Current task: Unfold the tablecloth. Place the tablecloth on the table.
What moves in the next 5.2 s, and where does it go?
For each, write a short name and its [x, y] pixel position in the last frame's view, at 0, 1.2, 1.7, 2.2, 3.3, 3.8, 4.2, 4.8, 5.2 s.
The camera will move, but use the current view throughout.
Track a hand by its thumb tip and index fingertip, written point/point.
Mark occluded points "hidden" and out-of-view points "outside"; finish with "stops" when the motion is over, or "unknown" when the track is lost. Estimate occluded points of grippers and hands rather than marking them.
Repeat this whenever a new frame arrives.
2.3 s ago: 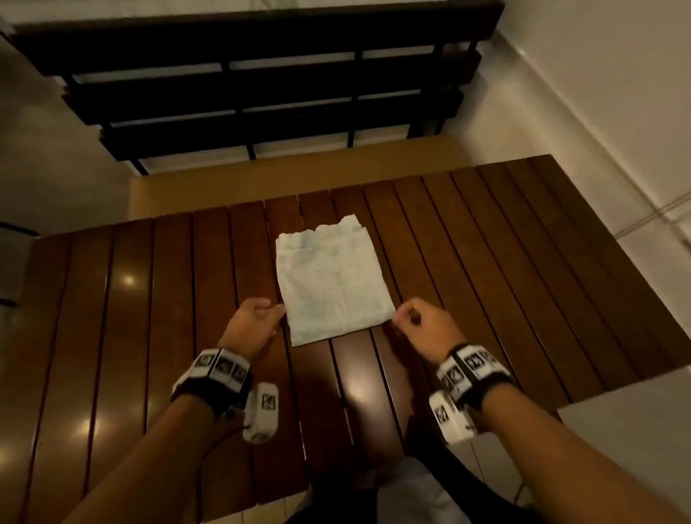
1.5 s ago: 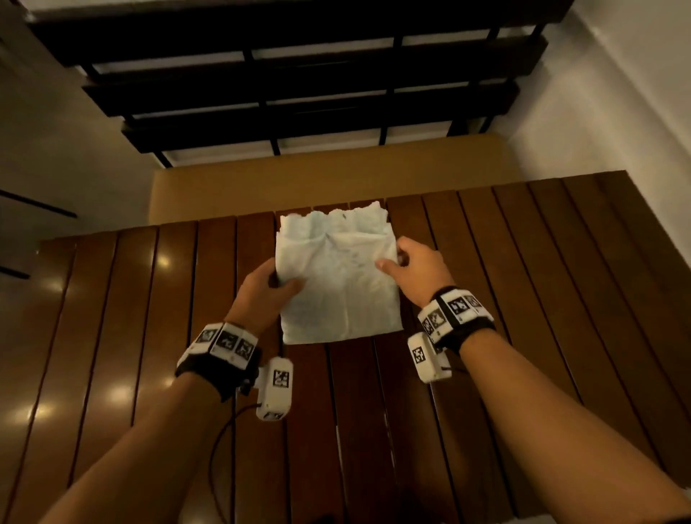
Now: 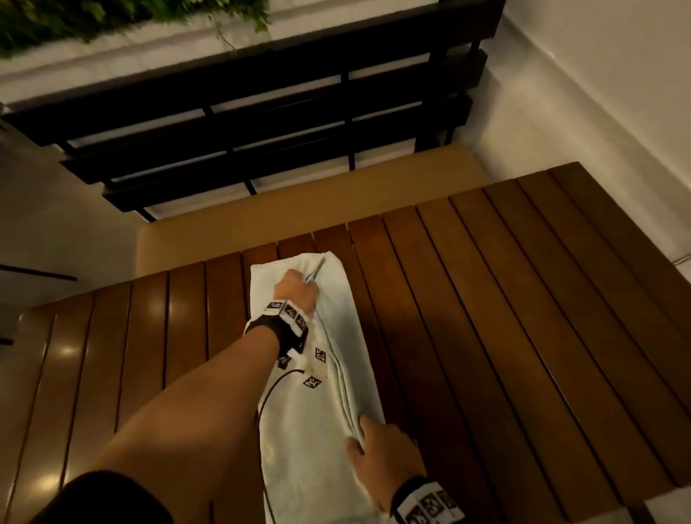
pale blue leaf-patterned tablecloth: [318, 389] [264, 414] [325, 390] [333, 384] [252, 438] [303, 408] [327, 376] [313, 301] [318, 289]
left hand: [310, 282]/[301, 282] [300, 366]/[290, 359] [434, 325]/[425, 307] [204, 503]/[219, 491] [223, 495]/[227, 418] [190, 389]/[215, 368] [217, 386]/[215, 367] [183, 167]/[176, 165] [216, 193]/[206, 189]
right hand: [344, 437]/[355, 424] [297, 447]/[307, 422] [481, 380]/[485, 373] [483, 385]/[492, 386] [194, 523]/[221, 471] [428, 370]/[410, 347] [436, 376]/[433, 354] [371, 115]/[383, 120] [372, 142]/[383, 138]

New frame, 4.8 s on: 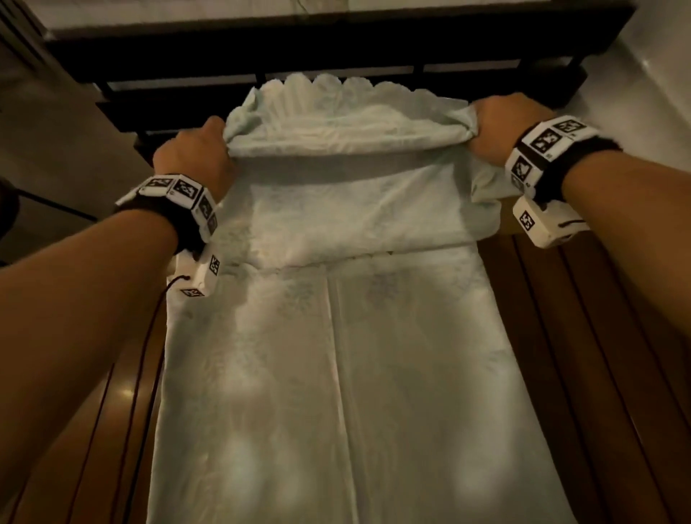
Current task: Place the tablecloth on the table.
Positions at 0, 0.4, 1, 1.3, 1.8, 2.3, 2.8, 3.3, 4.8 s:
pale blue leaf-patterned tablecloth: [340, 335] [345, 316] [344, 362] [345, 374] [330, 407] [350, 474] [362, 448] [348, 459] [392, 450]
left hand: [224, 149]/[217, 144] [254, 180]/[243, 172] [273, 275]/[261, 252] [259, 265]/[252, 265] outside outside outside outside [443, 328]/[436, 330]
right hand: [458, 130]/[471, 138] [446, 159]/[459, 156] [401, 273]/[412, 243] [410, 265]/[417, 257] outside outside outside outside outside

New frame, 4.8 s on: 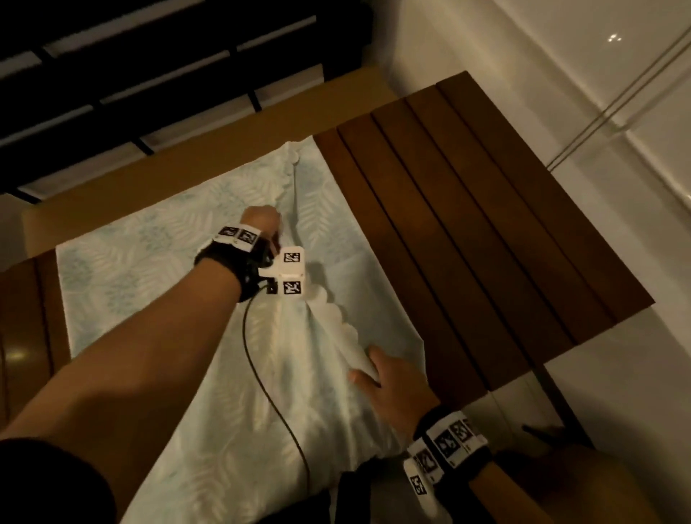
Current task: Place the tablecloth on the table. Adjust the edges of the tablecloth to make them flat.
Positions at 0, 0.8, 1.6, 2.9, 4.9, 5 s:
pale blue leaf-patterned tablecloth: [254, 335] [240, 341] [133, 376] [161, 371] [171, 375] [171, 375]
left hand: [277, 227]/[278, 232] outside outside outside outside outside
right hand: [347, 370]/[356, 365] outside outside outside [77, 261]/[82, 239] [70, 324]/[77, 308]

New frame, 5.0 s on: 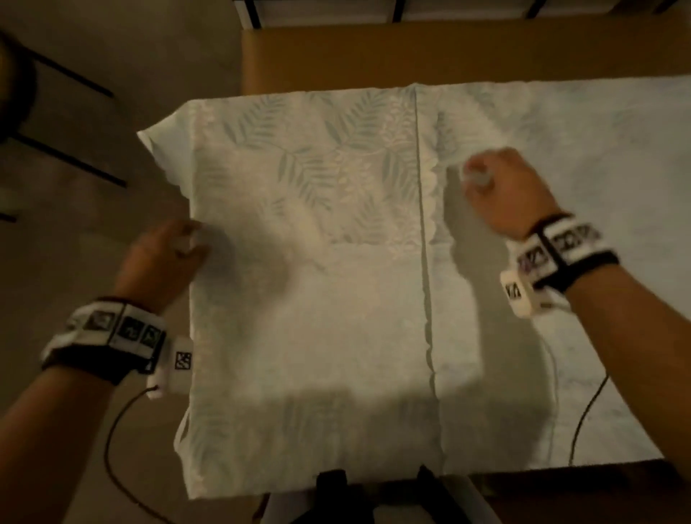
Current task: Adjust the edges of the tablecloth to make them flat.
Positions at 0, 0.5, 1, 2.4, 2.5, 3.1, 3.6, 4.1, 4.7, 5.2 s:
pale blue leaf-patterned tablecloth: [437, 281] [437, 281] [437, 263] [418, 255] [418, 259] [430, 277] [421, 281] [423, 294] [463, 273] [463, 273]
left hand: [210, 249]/[202, 231] [192, 449]/[189, 453] [169, 482]/[175, 482] [160, 473]/[171, 473] [149, 474]/[160, 474] [105, 421]/[119, 430] [175, 166]/[155, 172] [154, 175]/[162, 178] [126, 345]/[137, 352] [215, 326]/[223, 322]
right hand: [469, 186]/[469, 170] [427, 426]/[443, 423] [387, 443]/[392, 440] [203, 494]/[202, 489] [204, 494]/[203, 491] [140, 469]/[145, 453] [170, 107]/[180, 79] [190, 116]/[195, 119] [330, 261]/[337, 244] [439, 389]/[449, 390]

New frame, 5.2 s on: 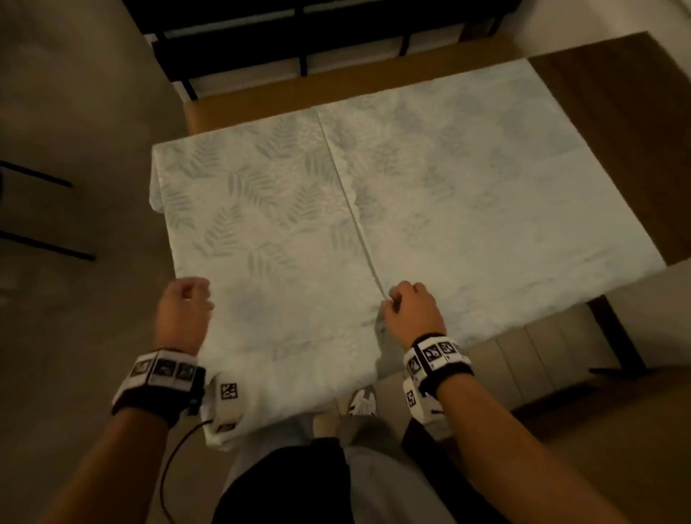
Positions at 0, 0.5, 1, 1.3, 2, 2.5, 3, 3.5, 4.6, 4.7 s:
pale blue leaf-patterned tablecloth: [399, 232] [393, 239] [422, 215] [443, 215] [508, 185] [589, 154] [575, 153] [569, 173] stops
left hand: [203, 285]/[208, 285] [380, 177]/[331, 170] [393, 141]/[374, 119] [447, 54]/[433, 61] [629, 15]/[610, 8] outside [667, 115]/[669, 110] [643, 288]/[630, 265] [576, 101]/[563, 102] [551, 65]/[532, 63]
right hand: [385, 299]/[394, 300] [408, 291]/[410, 297] [489, 236]/[485, 244] [565, 204]/[564, 211] [673, 176]/[680, 183] outside outside outside [689, 90]/[683, 91] [647, 62]/[638, 55]

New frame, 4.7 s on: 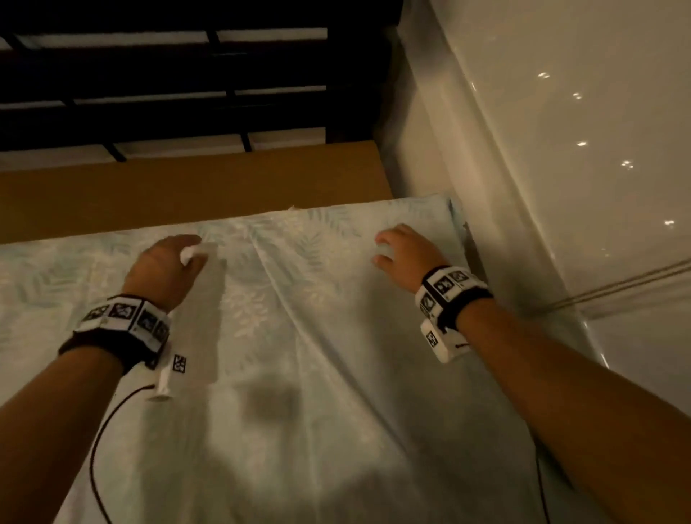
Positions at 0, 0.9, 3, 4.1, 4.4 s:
pale blue leaf-patterned tablecloth: [259, 367] [259, 367] [389, 277] [391, 287] [395, 285]
left hand: [205, 255]/[197, 242] [238, 228]/[226, 229] [449, 191]/[436, 195] [450, 185]/[443, 190] [450, 188]/[444, 191]
right hand: [376, 258]/[379, 241] [483, 208]/[482, 219] [435, 211]/[432, 209] [437, 243]/[436, 235] [433, 228]/[431, 229]

